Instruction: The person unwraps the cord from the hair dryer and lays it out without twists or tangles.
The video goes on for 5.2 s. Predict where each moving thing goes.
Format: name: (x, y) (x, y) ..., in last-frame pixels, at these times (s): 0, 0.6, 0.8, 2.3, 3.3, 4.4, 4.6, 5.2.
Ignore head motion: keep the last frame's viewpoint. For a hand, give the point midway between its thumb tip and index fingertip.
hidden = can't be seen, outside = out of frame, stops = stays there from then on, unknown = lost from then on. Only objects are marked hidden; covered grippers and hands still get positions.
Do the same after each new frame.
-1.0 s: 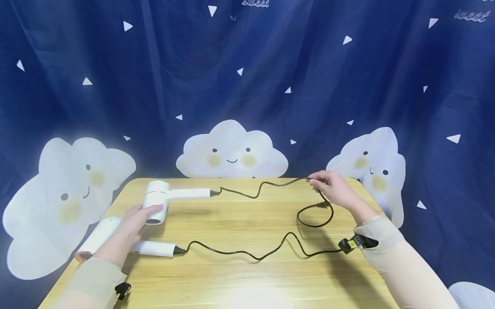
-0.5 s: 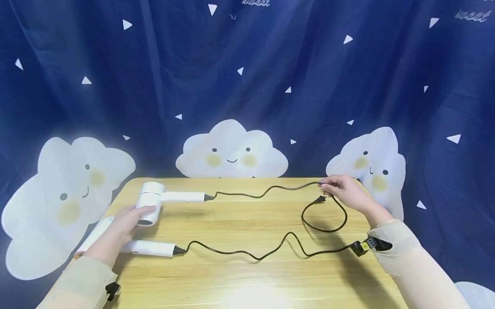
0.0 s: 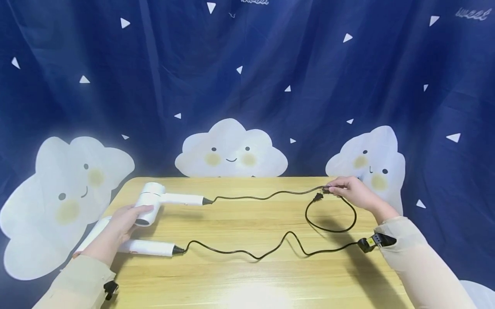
white hair dryer: (156, 201) (157, 204) (158, 206) (159, 210) stops
black hair dryer power cord: (299, 193) (299, 200) (299, 204) (299, 214) (300, 214) (300, 207) (299, 205) (297, 198)
right hand: (328, 190) (329, 197) (326, 200) (317, 214) (330, 219) (336, 198) (336, 193) (334, 177)

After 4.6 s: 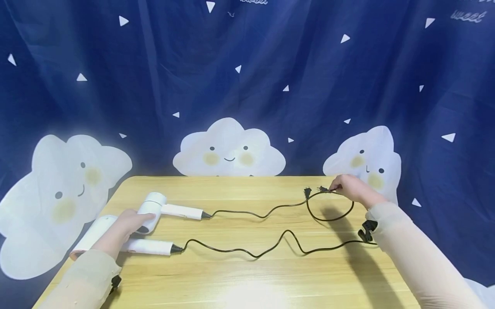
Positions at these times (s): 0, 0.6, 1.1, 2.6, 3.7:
black hair dryer power cord: (297, 204) (295, 197) (297, 211) (298, 221) hidden
right hand: (333, 192) (331, 176) (337, 195) (331, 220) unknown

